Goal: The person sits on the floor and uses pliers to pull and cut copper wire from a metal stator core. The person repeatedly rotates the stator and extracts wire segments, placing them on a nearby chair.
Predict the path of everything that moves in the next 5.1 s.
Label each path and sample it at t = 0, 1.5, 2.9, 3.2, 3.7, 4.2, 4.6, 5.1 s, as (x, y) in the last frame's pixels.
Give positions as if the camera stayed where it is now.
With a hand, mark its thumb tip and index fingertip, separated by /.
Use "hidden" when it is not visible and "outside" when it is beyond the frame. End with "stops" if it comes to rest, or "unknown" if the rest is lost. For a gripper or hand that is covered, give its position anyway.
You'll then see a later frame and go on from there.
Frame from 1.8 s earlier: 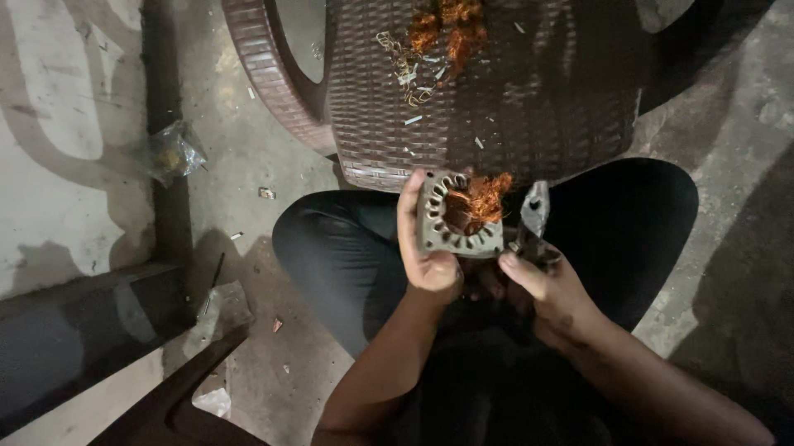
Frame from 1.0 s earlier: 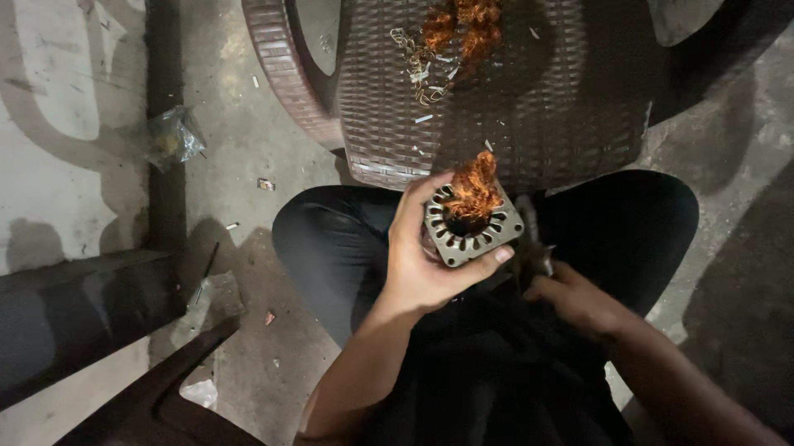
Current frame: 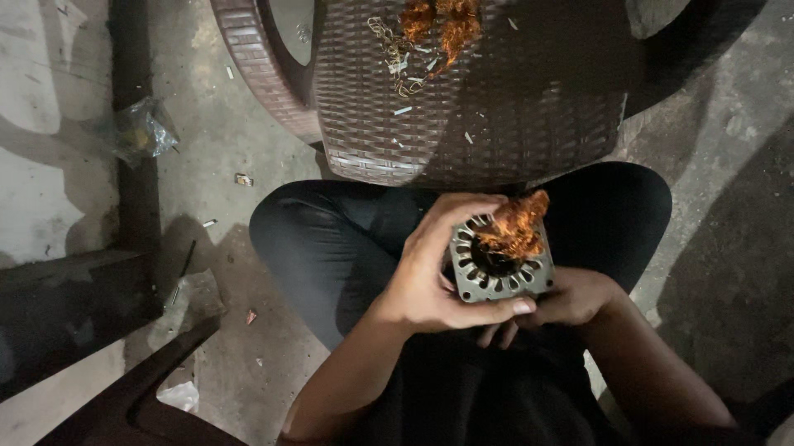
square metal stator core with copper wire: (501, 256) (487, 259) (485, 259) (472, 247) (483, 250) (480, 247) (484, 254) (476, 268)
left hand: (520, 311)/(491, 209) (520, 320)/(487, 217) (522, 318)/(476, 211) (515, 298)/(460, 198) (523, 305)/(473, 205) (510, 310)/(476, 204) (505, 313)/(488, 206) (500, 322)/(470, 225)
right hand: (520, 319)/(484, 311) (506, 226)/(454, 231) (496, 312)/(462, 271) (499, 277)/(445, 250) (487, 294)/(461, 273) (503, 289)/(467, 275) (474, 302)/(454, 271) (446, 264)/(426, 247)

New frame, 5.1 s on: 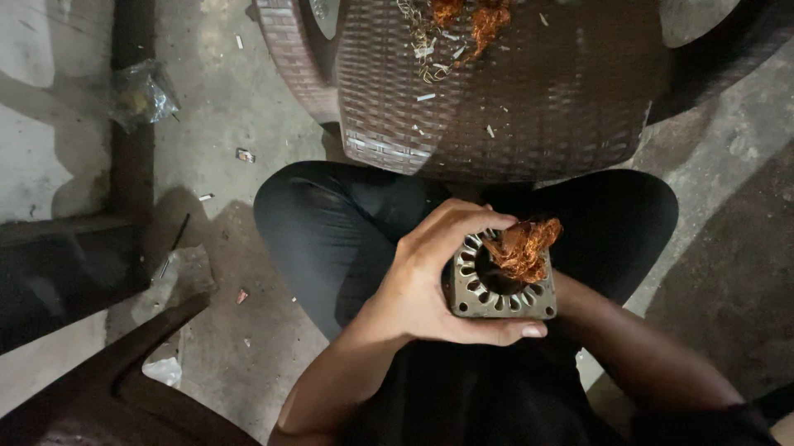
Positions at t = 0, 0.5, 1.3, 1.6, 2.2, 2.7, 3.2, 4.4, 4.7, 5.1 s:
square metal stator core with copper wire: (502, 273) (489, 276) (500, 253) (508, 263) (509, 260) (507, 264) (507, 288) (488, 271) (470, 257) (457, 216)
left hand: (522, 329)/(501, 228) (506, 326)/(502, 232) (527, 309)/(496, 206) (530, 330)/(507, 214) (525, 321)/(514, 219) (516, 325)/(512, 212) (527, 352)/(514, 238) (499, 331)/(498, 249) (493, 293)/(481, 233) (471, 224)/(471, 186)
right hand: (462, 264)/(438, 244) (466, 251)/(462, 236) (498, 314)/(461, 258) (501, 306)/(470, 264) (505, 298)/(485, 275) (487, 322)/(462, 292) (474, 307)/(455, 276) (461, 318)/(444, 289) (457, 298)/(448, 275) (448, 267)/(445, 251)

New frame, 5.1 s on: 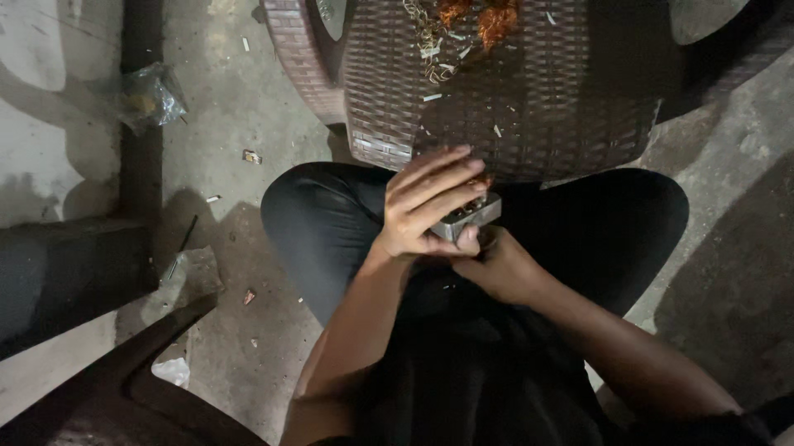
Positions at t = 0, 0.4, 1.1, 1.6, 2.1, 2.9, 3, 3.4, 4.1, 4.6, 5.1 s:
square metal stator core with copper wire: (465, 212) (463, 196) (475, 153) (480, 148) (482, 155) (482, 162) (483, 162) (488, 173) (496, 205) (516, 244) (538, 263)
metal pliers: (488, 239) (484, 224) (498, 195) (509, 196) (517, 200) (523, 204) (523, 207) (508, 216) (520, 247) (547, 246) (598, 228)
left hand: (479, 220)/(480, 182) (470, 203)/(480, 162) (480, 147)/(484, 125) (479, 132)/(497, 129) (484, 135)/(497, 135) (473, 164)/(510, 129) (480, 153)/(510, 127) (504, 178)/(510, 135) (502, 213)/(495, 140) (540, 290)/(490, 269) (527, 369)/(557, 231)
right hand: (455, 264)/(452, 248) (459, 250)/(461, 227) (478, 221)/(481, 193) (488, 220)/(490, 176) (499, 231)/(498, 185) (514, 236)/(505, 202) (507, 240)/(502, 209) (497, 247)/(527, 217) (517, 277)/(502, 246) (531, 283)/(513, 255) (548, 282)/(540, 229)

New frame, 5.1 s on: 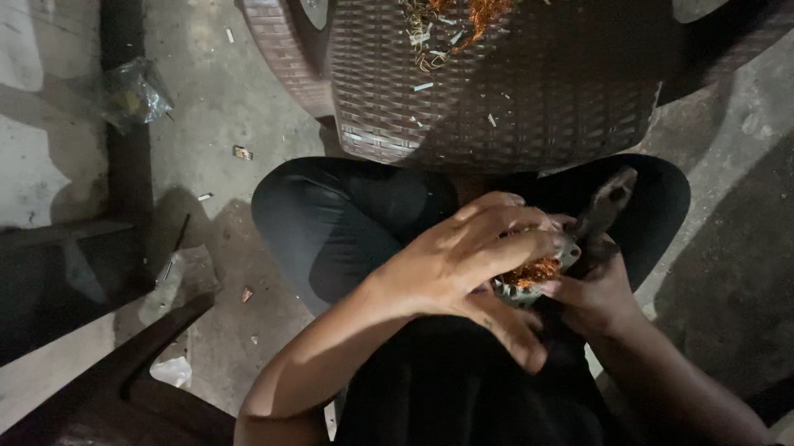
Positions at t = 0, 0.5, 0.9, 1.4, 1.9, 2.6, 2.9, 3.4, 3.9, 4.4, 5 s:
square metal stator core with copper wire: (533, 264) (519, 272) (514, 232) (538, 238) (534, 229) (509, 219) (488, 216) (473, 249) (461, 237) (440, 251) (448, 253)
metal pliers: (595, 223) (578, 220) hidden hidden hidden hidden hidden hidden hidden hidden hidden
left hand: (524, 378)/(552, 237) (525, 316)/(538, 217) (546, 278)/(500, 184) (582, 276)/(513, 191) (592, 267)/(508, 187) (561, 262)/(477, 184) (528, 289)/(438, 164) (482, 315)/(442, 197) (499, 375)/(413, 201) (367, 348)/(419, 194) (365, 274)/(448, 203)
right hand: (545, 281)/(535, 225) (552, 274)/(530, 234) (503, 290)/(493, 263) (564, 233)/(570, 207) (546, 235)/(527, 204) (528, 194)/(480, 185) (528, 173)/(462, 157) (528, 188)/(487, 171) (506, 185)/(480, 174) (476, 196)/(479, 188) (480, 182)/(495, 175)

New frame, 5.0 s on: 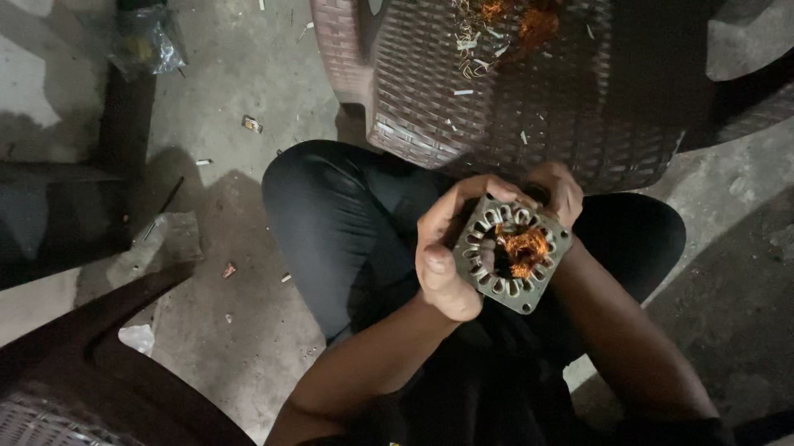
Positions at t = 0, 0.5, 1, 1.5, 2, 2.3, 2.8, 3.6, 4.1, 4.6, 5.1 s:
square metal stator core with copper wire: (510, 253) (519, 261) (505, 249) (496, 231) (516, 268) (516, 268) (511, 262) (517, 256) (478, 227) (540, 216) (521, 225)
metal pliers: hidden hidden hidden (542, 282) (545, 324) (539, 324) (528, 313) (522, 296) (558, 311) (618, 223) (575, 219)
left hand: (432, 260)/(507, 205) (460, 276)/(521, 203) (448, 325)/(501, 211) (476, 337)/(481, 208) (478, 390)/(526, 269) (474, 387)/(522, 276) (481, 387)/(510, 260) (487, 373)/(529, 260) (351, 254)/(462, 198) (504, 222)/(529, 168) (494, 228)/(549, 183)
right hand: (514, 193)/(529, 187) (504, 196)/(514, 181) (493, 268)/(487, 232) (523, 311)/(524, 278) (549, 370)/(499, 311) (532, 365)/(497, 346) (509, 359)/(491, 312) (512, 337)/(492, 311) (538, 341)/(507, 281) (554, 223)/(554, 199) (554, 221)/(529, 215)

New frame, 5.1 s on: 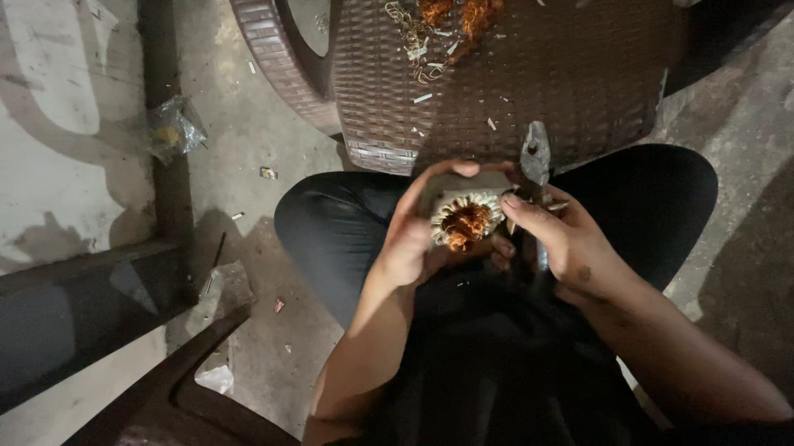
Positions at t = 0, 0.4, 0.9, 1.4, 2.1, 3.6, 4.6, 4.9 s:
square metal stator core with copper wire: (470, 213) (429, 194) (442, 198) (457, 212) (483, 222) (444, 208) (468, 221) (453, 221)
metal pliers: (533, 192) (561, 228) (498, 299) (494, 292) (522, 305) (524, 233) (541, 244) (534, 263)
left hand: (421, 225)/(475, 168) (375, 177)/(415, 153) (384, 187)/(425, 166) (417, 226)/(447, 185) (461, 254)/(491, 209) (427, 226)/(434, 184) (428, 214)/(456, 188) (393, 205)/(437, 177)
right hand: (509, 200)/(493, 200) (546, 274)/(507, 236) (516, 333)/(473, 287) (503, 319)/(465, 308) (538, 306)/(479, 301) (521, 282)/(522, 200) (513, 257)/(523, 258) (514, 291)/(509, 251)

